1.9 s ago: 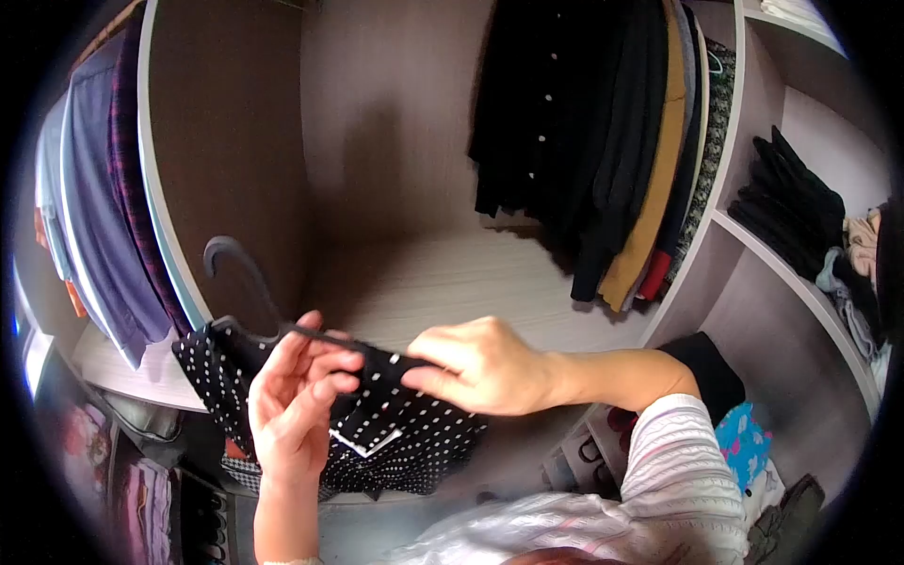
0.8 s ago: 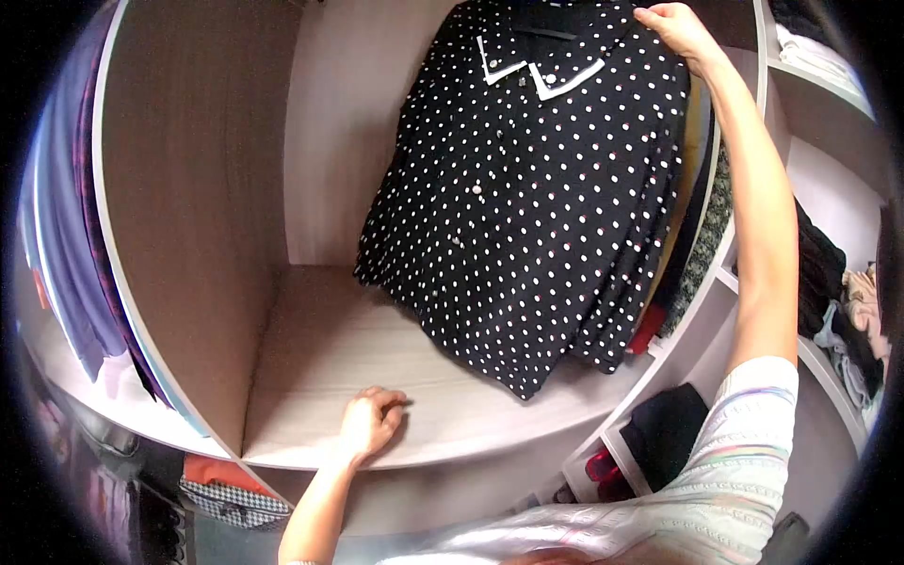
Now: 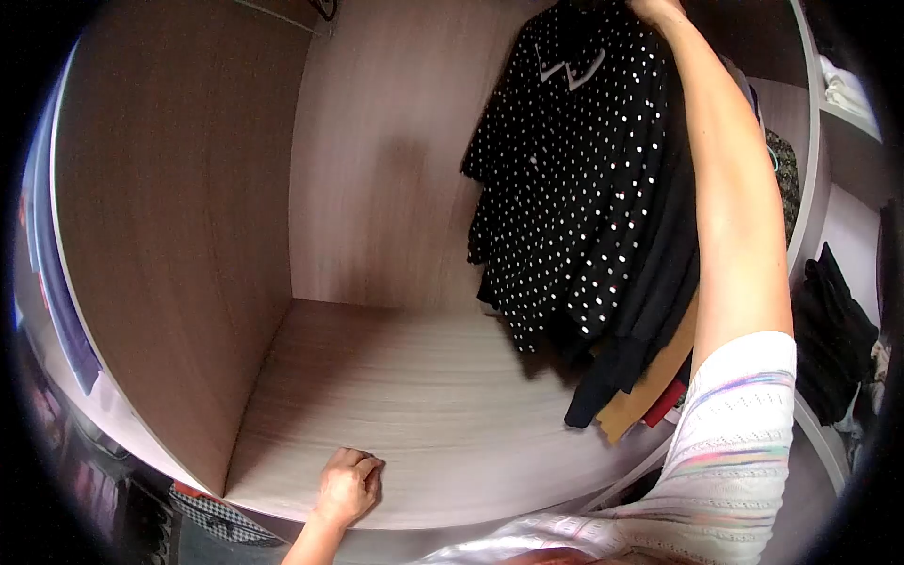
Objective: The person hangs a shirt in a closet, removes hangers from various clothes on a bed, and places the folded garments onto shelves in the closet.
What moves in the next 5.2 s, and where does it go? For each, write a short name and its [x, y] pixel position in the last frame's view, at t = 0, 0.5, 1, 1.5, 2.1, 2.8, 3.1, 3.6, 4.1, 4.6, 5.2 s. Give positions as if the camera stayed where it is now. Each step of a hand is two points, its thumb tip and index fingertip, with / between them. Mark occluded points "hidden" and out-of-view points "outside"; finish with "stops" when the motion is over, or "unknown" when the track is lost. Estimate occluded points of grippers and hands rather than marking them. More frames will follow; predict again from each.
black polka-dot shirt on hanger: [565, 177] [563, 192] [569, 200] [564, 223] [564, 223] [564, 223] [564, 223] hidden hidden hidden hidden
left hand: [374, 471]/[378, 466] [367, 460]/[372, 453] [394, 467]/[394, 462] [393, 506]/[392, 498] outside outside unknown
right hand: [639, 2]/[648, 5] [648, 8]/[653, 13] [686, 51]/[690, 53] [612, 272]/[616, 263] [549, 426]/[545, 417] outside unknown

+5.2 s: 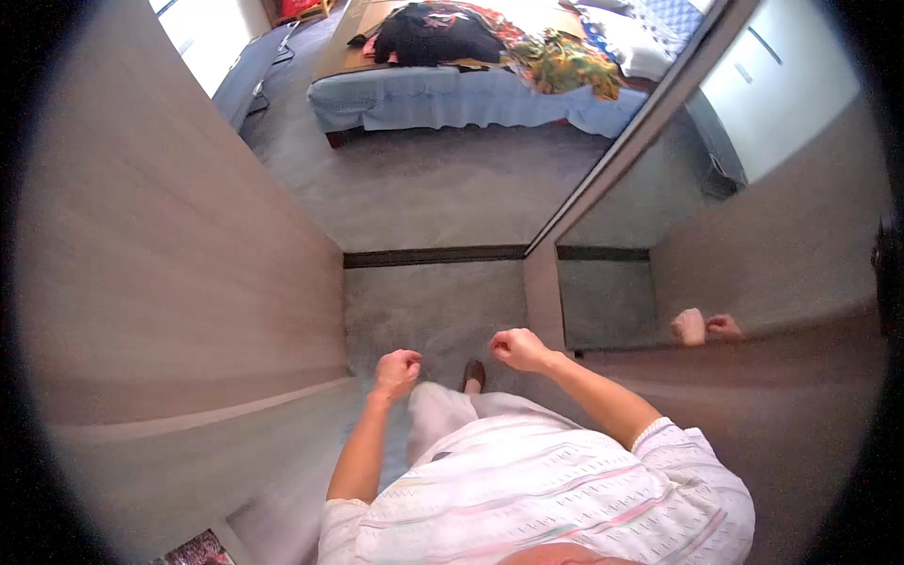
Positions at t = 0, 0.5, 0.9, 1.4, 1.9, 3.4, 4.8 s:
orange floral garment: [480, 20] [480, 20] [480, 20] [480, 20] [480, 20] [508, 23] outside
black dragonfly top on pink hanger: [435, 37] [435, 37] [435, 37] [435, 37] [435, 37] [447, 20] [530, 27]
left hand: [417, 364]/[418, 357] [354, 233]/[356, 233] [407, 109]/[408, 111] [416, 62]/[416, 65] [402, 23]/[398, 21] [427, 3]/[418, 2] [428, 8]/[423, 6]
right hand: [497, 351]/[494, 349] [480, 203]/[479, 206] [514, 153]/[512, 158] [522, 69]/[520, 72] [503, 52]/[503, 56] [525, 10]/[528, 12] outside/[557, 2]

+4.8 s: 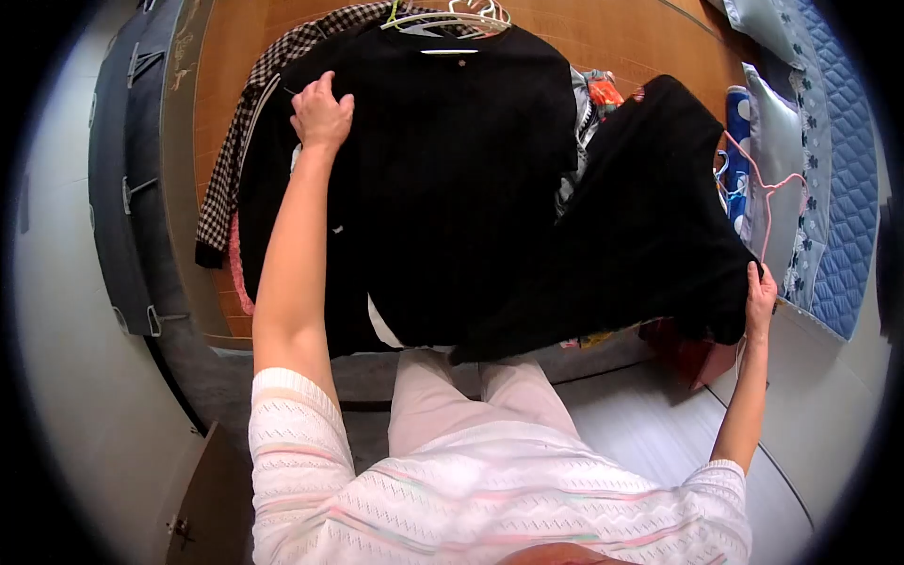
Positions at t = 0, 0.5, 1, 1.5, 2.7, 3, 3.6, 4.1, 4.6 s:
black dragonfly top on pink hanger: [643, 233] [609, 250] [660, 206] [660, 206] [660, 206] [660, 206] [660, 206] [660, 206] hidden
plain black top on white hanger: [445, 184] [447, 183] [484, 197] [525, 221] [528, 312] [505, 328] [529, 327] hidden hidden
gray T-shirt on white hanger: hidden hidden [424, 111] [444, 111] [497, 180] [514, 212] [548, 226] hidden hidden
navy striped T-shirt: hidden hidden hidden hidden [437, 104] [458, 115] [548, 123] hidden hidden
white T-shirt: hidden hidden [320, 138] [320, 138] [320, 138] [320, 138] [358, 167] [463, 315] [657, 399]
mustard yellow T-shirt: hidden hidden hidden hidden hidden hidden [429, 167] [521, 228] [623, 264]
left hand: [346, 96]/[330, 75] [358, 58]/[331, 55] [540, 260]/[539, 231] [405, 48]/[393, 36] [571, 267]/[569, 250] [406, 70]/[397, 53] [492, 187]/[495, 156] [576, 347]/[595, 327] [437, 161]/[432, 135]
right hand: [753, 263]/[744, 262] [722, 261]/[726, 250] [568, 183]/[556, 182] [623, 225]/[613, 229] [591, 233]/[591, 229] [598, 247]/[600, 240] [582, 248]/[585, 238] [588, 271]/[589, 256] [737, 325]/[735, 288]

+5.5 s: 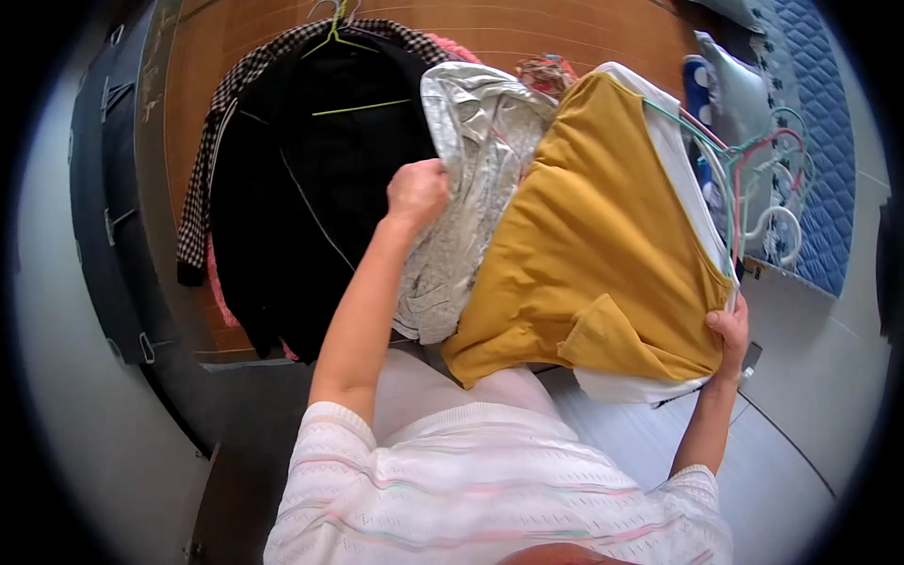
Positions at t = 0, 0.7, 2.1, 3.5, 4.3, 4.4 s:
white T-shirt: [636, 387] [619, 458] hidden hidden hidden hidden
mustard yellow T-shirt: [600, 247] [660, 284] [565, 235] stops
pale gray patterned garment: [466, 184] [492, 232] [483, 240] stops
black zip jacket: [318, 184] [318, 184] [334, 128] [157, 295] [248, 543] [275, 553]
lime green wire hanger: [335, 40] [335, 40] [327, 43] [189, 145] hidden hidden
left hand: [446, 173]/[440, 178] [592, 295]/[592, 293] [342, 45]/[346, 44] [155, 202]/[139, 183] unknown
right hand: [714, 316]/[708, 268] [761, 391]/[767, 344] [442, 32]/[447, 26] [347, 134]/[364, 122] [294, 463]/[217, 428] [371, 397]/[342, 317]

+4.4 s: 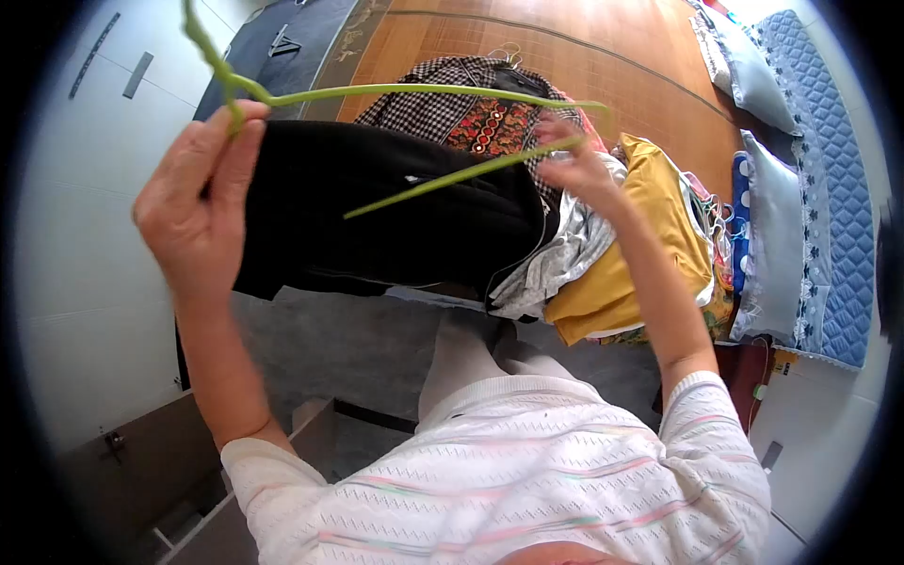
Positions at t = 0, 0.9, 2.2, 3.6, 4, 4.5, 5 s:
black zip jacket: [388, 205] [174, 394] [170, 415] [431, 181] [433, 203] [440, 209] [392, 207]
lime green wire hanger: [254, 96] [67, 407] [91, 403] [564, 98] [540, 100] [547, 113] [547, 113]
left hand: [249, 133]/[250, 100] [79, 425]/[67, 411] [93, 414]/[80, 411] [382, 216]/[380, 205] [388, 305]/[380, 292] [399, 324]/[400, 313] [351, 298]/[353, 293]
right hand: [537, 167]/[542, 118] [171, 185]/[169, 127] [181, 420]/[139, 370] [560, 104]/[573, 105] [547, 124]/[552, 120] [379, 298]/[369, 292] [354, 292]/[357, 290]

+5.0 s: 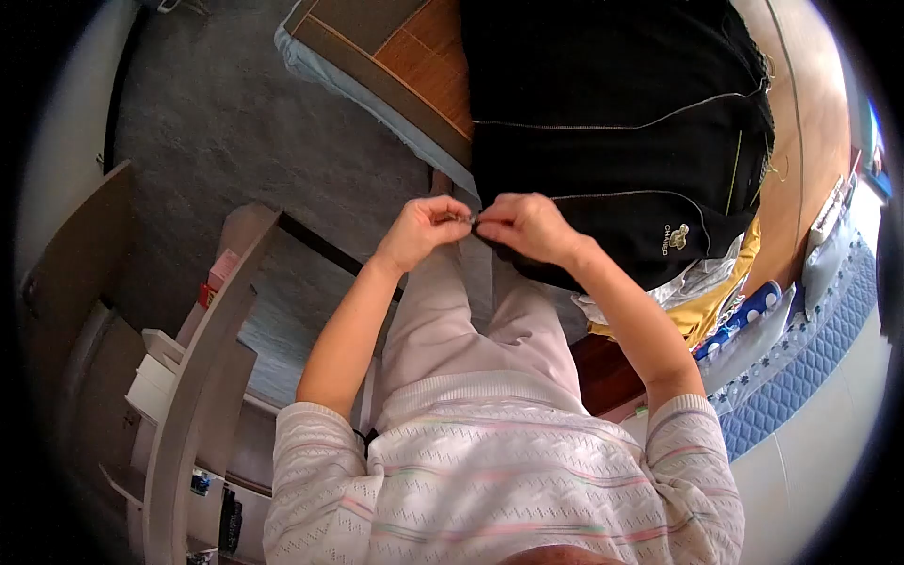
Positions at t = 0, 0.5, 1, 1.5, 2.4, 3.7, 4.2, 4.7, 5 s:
black zip jacket: [614, 148] [590, 154] [559, 148] [552, 145] [546, 140] [582, 141] [608, 146] [602, 147] [609, 137]
left hand: [466, 228]/[472, 219] [465, 191]/[466, 178] [459, 179]/[454, 161] [464, 169]/[456, 150] [457, 161]/[446, 134] [462, 187]/[454, 148] [465, 152]/[475, 149] [428, 136]/[437, 139] [407, 130]/[413, 129]
right hand: [485, 232]/[485, 224] [485, 106]/[468, 99] [488, 138]/[480, 129] [483, 147]/[478, 139] [471, 145]/[468, 135] [446, 170]/[465, 149] [477, 159]/[479, 158] [590, 141]/[587, 145] [740, 158]/[736, 162]

